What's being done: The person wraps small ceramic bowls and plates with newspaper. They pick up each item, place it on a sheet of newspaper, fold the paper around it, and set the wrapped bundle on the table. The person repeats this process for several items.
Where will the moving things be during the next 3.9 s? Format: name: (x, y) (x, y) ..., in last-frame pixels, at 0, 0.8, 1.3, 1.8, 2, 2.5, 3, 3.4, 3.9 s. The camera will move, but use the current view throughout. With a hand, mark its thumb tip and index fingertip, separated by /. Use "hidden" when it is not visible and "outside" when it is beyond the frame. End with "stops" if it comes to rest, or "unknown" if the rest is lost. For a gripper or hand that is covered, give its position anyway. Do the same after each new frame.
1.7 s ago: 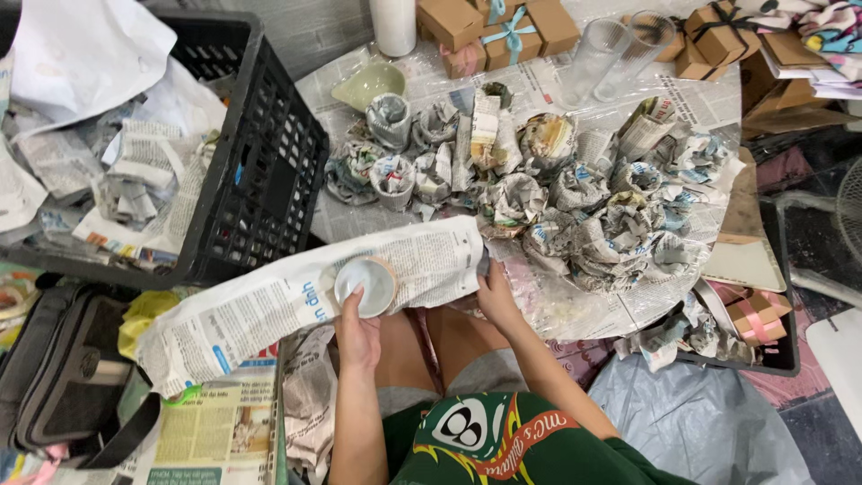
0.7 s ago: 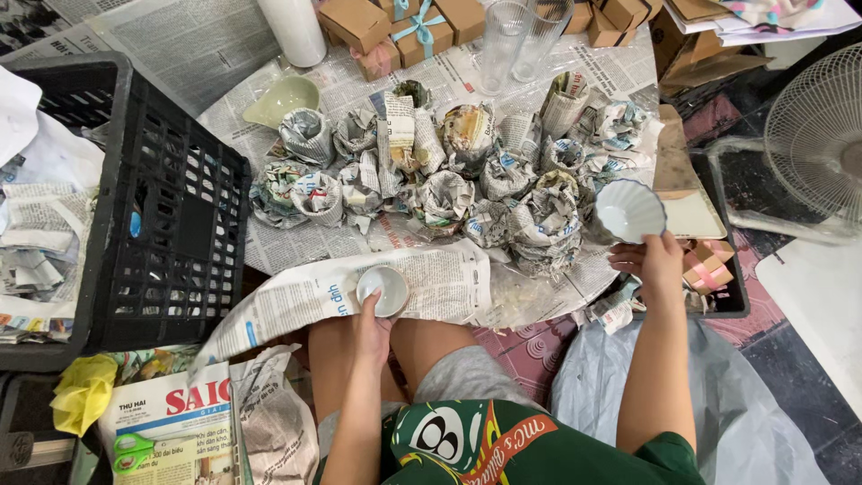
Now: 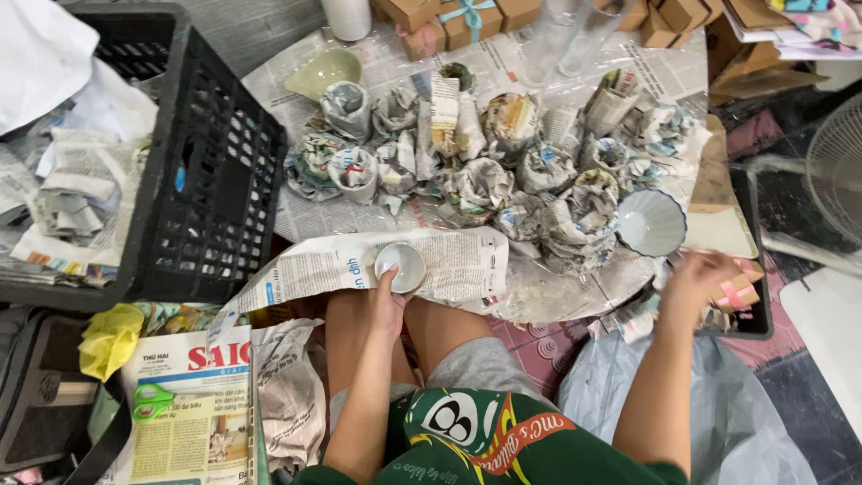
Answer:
small white ceramic cup: (399, 267) (397, 271) (439, 250) stops
newspaper wrapping sheet: (366, 269) (361, 273) (366, 252) (367, 255) (364, 253) (365, 252) (365, 251) (369, 254) (375, 255)
left hand: (393, 270)/(392, 255) (387, 272)/(385, 262) (364, 252)/(366, 244) (362, 253)/(368, 248) (360, 251)/(366, 246) (362, 254)/(363, 247) (388, 260)/(370, 248) (380, 266)/(369, 255) (414, 268)/(403, 257)
right hand: (685, 250)/(691, 245) (417, 277)/(418, 257) (455, 256)/(456, 233) (456, 259)/(451, 243) (449, 257)/(446, 237) (453, 258)/(449, 237) (453, 255)/(453, 242) (494, 251)/(495, 237) (471, 258)/(478, 248)

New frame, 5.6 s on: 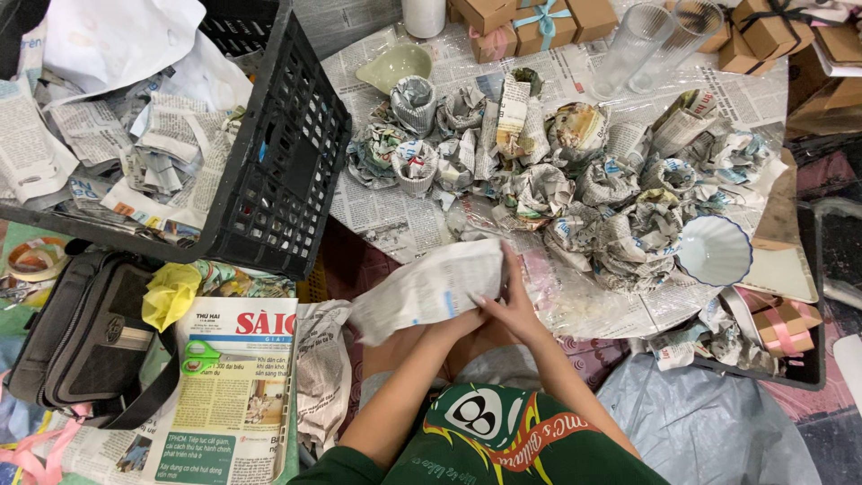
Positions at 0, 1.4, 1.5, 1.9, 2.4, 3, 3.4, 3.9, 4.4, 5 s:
newspaper wrapping sheet: (434, 286) (502, 245) (497, 245) (485, 237) (476, 257) (443, 251) (444, 244) (431, 231) (489, 249) (478, 252)
left hand: (461, 274)/(483, 259) (475, 283)/(475, 249) (474, 281)/(471, 247) (457, 263)/(447, 233) (422, 267)/(418, 248) (409, 268)/(415, 242) (425, 263)/(415, 244) (420, 256)/(407, 240) (490, 277)/(488, 254) (466, 269)/(456, 241)
right hand: (472, 301)/(503, 240) (519, 266)/(513, 257) (516, 265)/(512, 254) (498, 275)/(502, 253) (519, 244)/(517, 234) (477, 255)/(486, 229) (481, 269)/(476, 271) (466, 279)/(472, 272) (497, 254)/(480, 245) (497, 253)/(467, 256)

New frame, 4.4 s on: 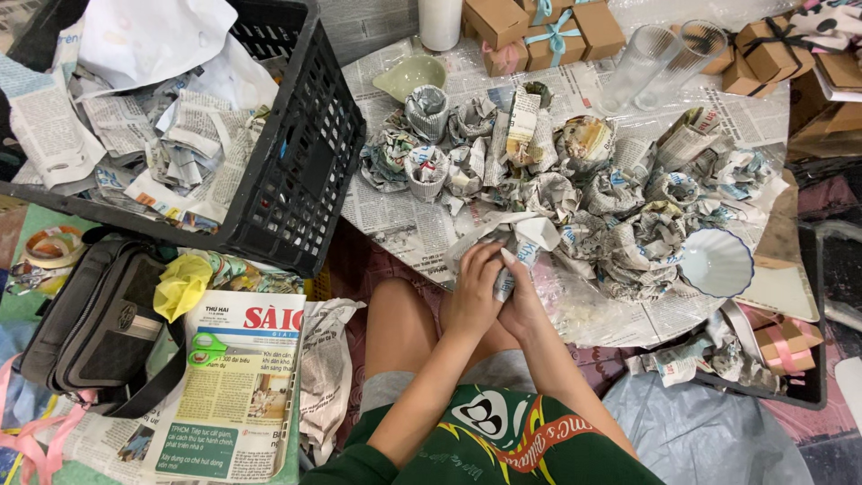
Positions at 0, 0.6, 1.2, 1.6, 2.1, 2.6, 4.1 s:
newspaper wrapping sheet: (504, 251) (492, 254) (485, 254) (486, 253) (482, 253) stops
left hand: (504, 279)/(503, 255) (480, 270)/(471, 242) (453, 266)/(451, 260) (477, 282)/(469, 278) (483, 281)/(472, 282) (473, 279)/(482, 275) (487, 282)/(479, 273)
right hand: (511, 256)/(494, 247) (510, 256)/(481, 258) (502, 249)/(507, 250) (501, 250)/(515, 248) (494, 255)/(513, 245) (497, 260)/(504, 253) (494, 253)/(496, 245)

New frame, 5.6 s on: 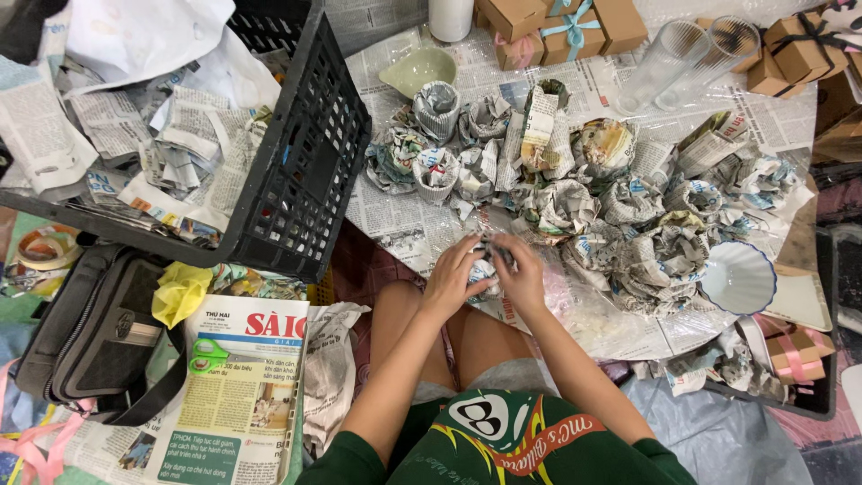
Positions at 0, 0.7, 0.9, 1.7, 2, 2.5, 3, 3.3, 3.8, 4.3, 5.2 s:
newspaper wrapping sheet: (482, 265) (482, 268) (481, 258) (481, 261) (482, 260) (490, 256) (494, 252) (484, 254) (487, 251) (475, 250) (480, 247)
left hand: (492, 282)/(479, 252) (475, 279)/(477, 264) (476, 282)/(471, 263) (484, 287)/(483, 244) (486, 290)/(478, 229) (500, 289)/(473, 229) (487, 263)/(482, 236) (476, 251)/(481, 232) (480, 255)/(483, 236) (466, 240)/(470, 225) (477, 249)/(475, 224)
right hand: (495, 255)/(498, 238) (492, 293)/(489, 263) (490, 287)/(484, 261) (499, 289)/(486, 274) (504, 285)/(489, 277) (500, 276)/(515, 253) (510, 264)/(511, 232) (500, 253)/(498, 225) (493, 251)/(497, 235) (500, 243)/(495, 239) (508, 234)/(487, 229)

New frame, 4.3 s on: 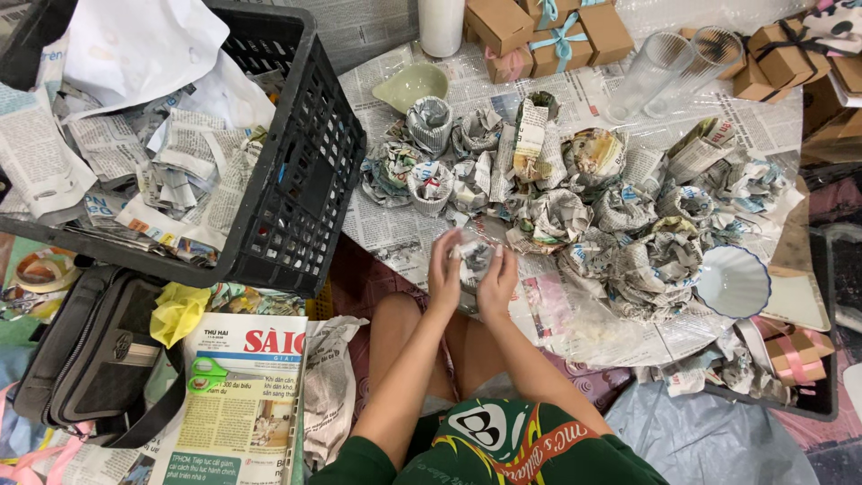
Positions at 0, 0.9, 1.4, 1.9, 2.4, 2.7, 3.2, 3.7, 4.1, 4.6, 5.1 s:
newspaper wrapping sheet: (473, 260) (477, 256) (472, 256) (482, 231) (481, 228) (483, 226) (481, 230) (480, 231) (486, 229) stops
left hand: (464, 251)/(467, 236) (475, 259)/(472, 234) (477, 287)/(447, 234) (489, 258)/(456, 218) (469, 253)/(469, 224) (478, 249)/(464, 217) (465, 258)/(461, 242) (458, 244)/(447, 231) (475, 235)/(462, 217) (474, 233)/(462, 212) (479, 231)/(478, 216)
right hand: (498, 252)/(493, 248) (506, 243)/(484, 238) (504, 244)/(492, 231) (493, 268)/(504, 250) (485, 253)/(505, 234) (485, 254)/(507, 242) (481, 253)/(504, 245) (488, 252)/(504, 245) (489, 250)/(513, 240) (508, 256)/(500, 233) (498, 258)/(492, 240)

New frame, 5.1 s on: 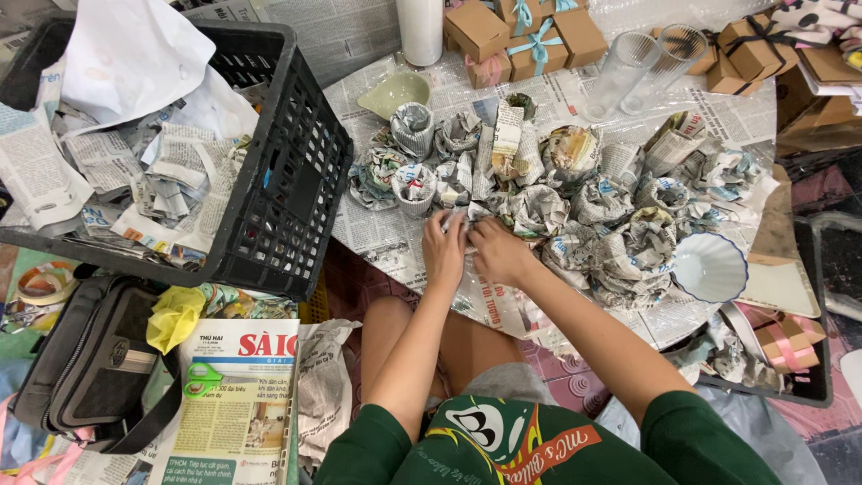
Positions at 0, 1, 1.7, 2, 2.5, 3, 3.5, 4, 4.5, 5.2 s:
scalloped blue-rimmed bowl: (710, 267) (710, 267) (710, 267) (710, 267) (710, 267) (710, 267) (710, 267) (731, 259) (560, 264) (493, 274)
left hand: (463, 230)/(460, 215) (465, 233)/(460, 216) (467, 248)/(475, 221) (469, 255)/(473, 235) (463, 240)/(472, 229) (469, 255)/(459, 231) (586, 301)/(596, 294) (633, 312)/(642, 305) (519, 280)/(514, 247) (474, 282)/(467, 269)
right hand: (481, 254)/(474, 237) (469, 267)/(476, 239) (477, 254)/(483, 235) (484, 252)/(488, 241) (490, 246)/(484, 232) (518, 292)/(528, 265) (720, 293)/(753, 296) (739, 286)/(731, 282) (591, 279)/(587, 276) (516, 284)/(523, 272)

